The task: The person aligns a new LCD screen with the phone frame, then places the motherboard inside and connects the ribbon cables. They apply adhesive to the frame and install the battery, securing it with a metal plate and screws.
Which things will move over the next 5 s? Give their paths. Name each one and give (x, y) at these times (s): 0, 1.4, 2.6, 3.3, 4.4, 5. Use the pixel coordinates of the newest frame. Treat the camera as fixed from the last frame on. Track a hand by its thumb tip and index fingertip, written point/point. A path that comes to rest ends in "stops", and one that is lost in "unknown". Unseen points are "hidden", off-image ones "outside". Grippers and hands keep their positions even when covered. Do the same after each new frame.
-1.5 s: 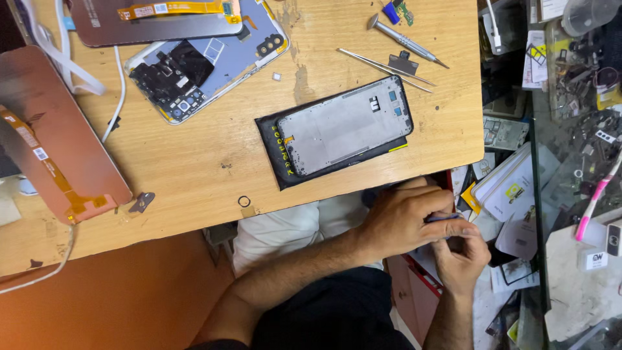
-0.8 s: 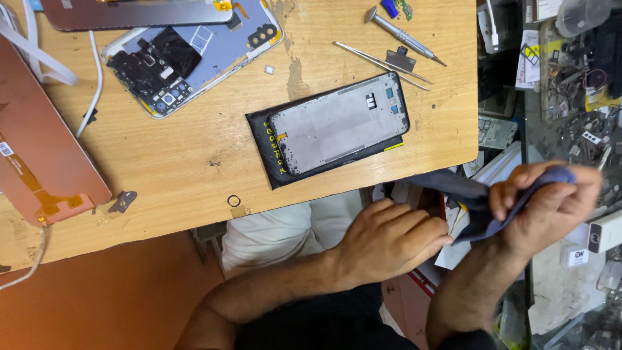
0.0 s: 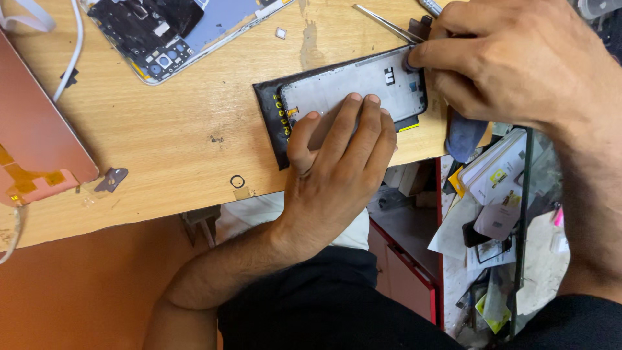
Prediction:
blue-gray cleaning cloth: (466, 131) (468, 205) (522, 217) stops
phone frame with silver plate: (352, 95) (347, 94) (412, 118) stops
new LCD screen with orange ribbon cable: outside outside outside (276, 77) (419, 230) (422, 239)
left hand: (369, 137)/(374, 122) (385, 156)/(377, 122) outside unknown
right hand: (437, 70)/(422, 54) (521, 191)/(516, 191) (433, 190)/(437, 188) (429, 193)/(433, 188) (459, 263)/(387, 200) (463, 280)/(398, 202)

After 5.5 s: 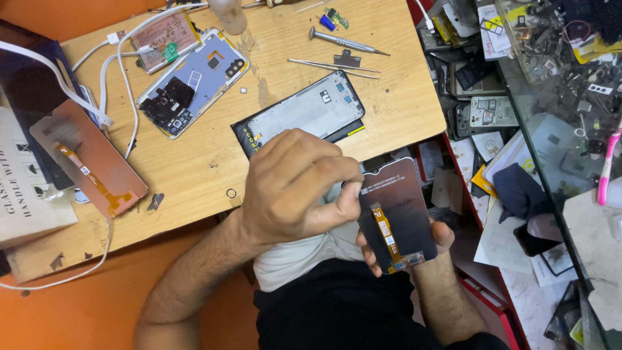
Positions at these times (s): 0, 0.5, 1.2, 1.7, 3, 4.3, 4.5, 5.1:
phone frame with silver plate: (306, 114) (306, 114) (300, 120) (300, 140) (314, 176) (337, 158) (325, 158) (310, 148)
new LCD screen with orange ribbon cable: (396, 215) (546, 213) (422, 108) (409, 163) (452, 174) (454, 203) (456, 182) (444, 157)
black LCD combo pouch with yellow print: (297, 122) (297, 122) (297, 122) (288, 138) (291, 149) (293, 138) (286, 131) (289, 115)
left hand: (350, 182)/(348, 174) (443, 266)/(433, 251) (290, 176)/(246, 134) (272, 186)/(241, 119) (265, 203)/(245, 137) (278, 197)/(244, 132) (276, 194)/(245, 131) (284, 195)/(252, 135)
right hand: (450, 225)/(372, 209) (596, 234)/(539, 198) (439, 151)/(398, 90) (426, 204)/(393, 135) (469, 199)/(408, 163) (489, 189)/(425, 145) (498, 194)/(431, 146) (477, 194)/(407, 146)

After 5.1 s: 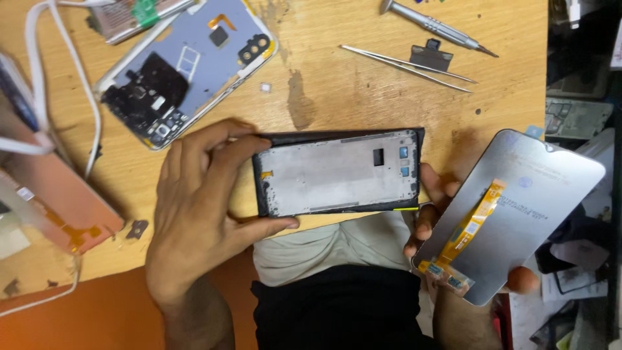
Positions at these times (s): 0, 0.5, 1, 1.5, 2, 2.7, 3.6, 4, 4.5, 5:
phone frame with silver plate: (339, 172) (356, 179) (353, 195) (335, 179) (349, 207) (368, 208) (376, 200) (364, 204) (314, 172) (359, 203)
new LCD screen with orange ribbon cable: (507, 216) (514, 234) (481, 249) (469, 249) (464, 242) (474, 270) (489, 262) (481, 263) (577, 253) outside
black LCD combo pouch with yellow print: (338, 171) (352, 200) (353, 218) (380, 193) stops
left hand: (293, 228)/(260, 143) (297, 218)/(279, 139) (317, 229)/(254, 165) (304, 231)/(227, 197) (302, 226)/(270, 189) (300, 245)/(314, 201) (304, 212)/(344, 158) (305, 188)/(366, 158) (245, 172)/(331, 106) (315, 213)/(345, 134)
right hand: (537, 280)/(459, 181) (531, 305)/(486, 185) (509, 304)/(446, 215) (493, 305)/(446, 204) (492, 293)/(453, 212) (505, 327)/(466, 225) (537, 320)/(473, 225) (516, 328)/(452, 217) (527, 331)/(543, 209) outside

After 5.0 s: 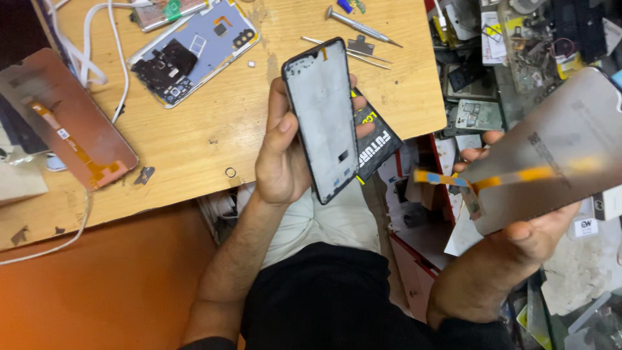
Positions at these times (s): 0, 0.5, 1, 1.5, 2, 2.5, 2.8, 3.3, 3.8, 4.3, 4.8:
phone frame with silver plate: (323, 119) (334, 115) (361, 131) (343, 140) (337, 135) (337, 130) (337, 129) (335, 129) (329, 130) (322, 128) (322, 134)
new LCD screen with orange ribbon cable: (544, 156) (452, 155) (453, 147) (379, 135) (367, 129) (361, 128) (359, 126) (356, 127) (349, 128) (337, 129) (330, 135)
left hand: (290, 119)/(308, 73) (316, 150)/(315, 92) (351, 179)/(343, 126) (336, 183)/(324, 128) (333, 181)/(322, 123) (334, 180)/(320, 125) (337, 178)/(321, 126) (335, 179)/(318, 125) (330, 175)/(314, 123) (322, 174)/(311, 126) (321, 177)/(311, 131)
right hand: (515, 231)/(530, 133) (417, 217)/(452, 150) (420, 215)/(455, 139) (365, 210)/(388, 139) (356, 208)/(379, 133) (350, 208)/(368, 134) (347, 205)/(368, 131) (348, 206)/(367, 136) (341, 207)/(362, 137) (329, 208)/(349, 145) (327, 214)/(346, 153)

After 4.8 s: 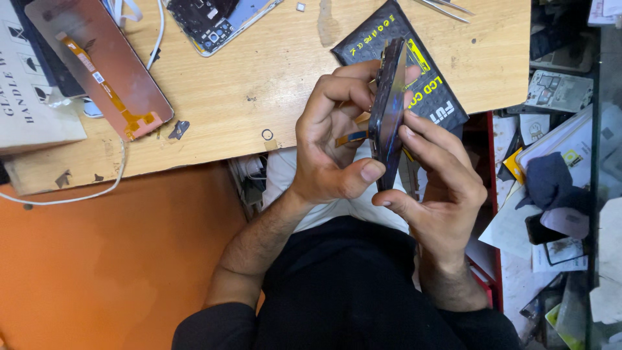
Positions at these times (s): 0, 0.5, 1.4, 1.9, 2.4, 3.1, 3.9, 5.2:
phone frame with silver plate: (383, 112) (377, 114) (345, 122) (348, 122) (359, 125) (389, 125) (405, 135) (407, 142)
new LCD screen with orange ribbon cable: (392, 114) (387, 116) (347, 122) (350, 122) (361, 125) (395, 125) (417, 136) (423, 141)
left hand: (378, 162)/(371, 106) (372, 165)/(370, 111) (276, 127)/(367, 61) (288, 122)/(367, 71) (302, 114)/(375, 67) (385, 178)/(377, 110) (399, 209)/(383, 133) (408, 217)/(391, 132)
right hand: (371, 203)/(404, 137) (374, 204)/(405, 141) (392, 216)/(413, 172) (389, 211)/(415, 166) (384, 207)/(391, 207) (391, 209)/(413, 146) (375, 215)/(415, 150) (379, 216)/(424, 147)

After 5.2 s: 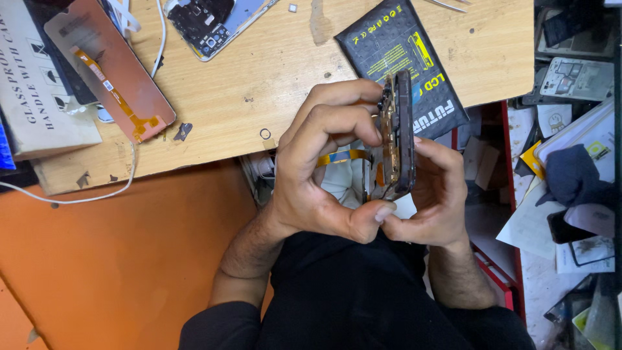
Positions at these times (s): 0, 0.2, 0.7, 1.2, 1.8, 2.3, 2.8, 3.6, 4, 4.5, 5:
phone frame with silver plate: (396, 138) (396, 136) (402, 140) (412, 161) (415, 173) (406, 155) (395, 149) (338, 132) (336, 136) (350, 133) (361, 146)
new LCD screen with orange ribbon cable: (411, 136) (419, 136) (424, 139) (440, 162) (451, 174) (440, 153) (416, 147) (350, 134) (348, 138) (355, 135) (364, 149)
left hand: (391, 212)/(373, 129) (386, 206)/(368, 127) (401, 208)/(377, 136) (417, 230)/(390, 153) (422, 236)/(394, 162) (406, 238)/(382, 146) (392, 227)/(367, 142) (342, 192)/(337, 118) (330, 189)/(337, 115) (306, 183)/(328, 107) (341, 143)/(338, 138)
right hand: (377, 213)/(416, 143) (377, 214)/(418, 143) (383, 213)/(412, 151) (391, 230)/(420, 156) (394, 222)/(424, 143) (390, 228)/(410, 153) (380, 219)/(399, 159) (341, 206)/(368, 183) (347, 209)/(365, 189) (380, 178)/(372, 178) (388, 179)/(378, 183)

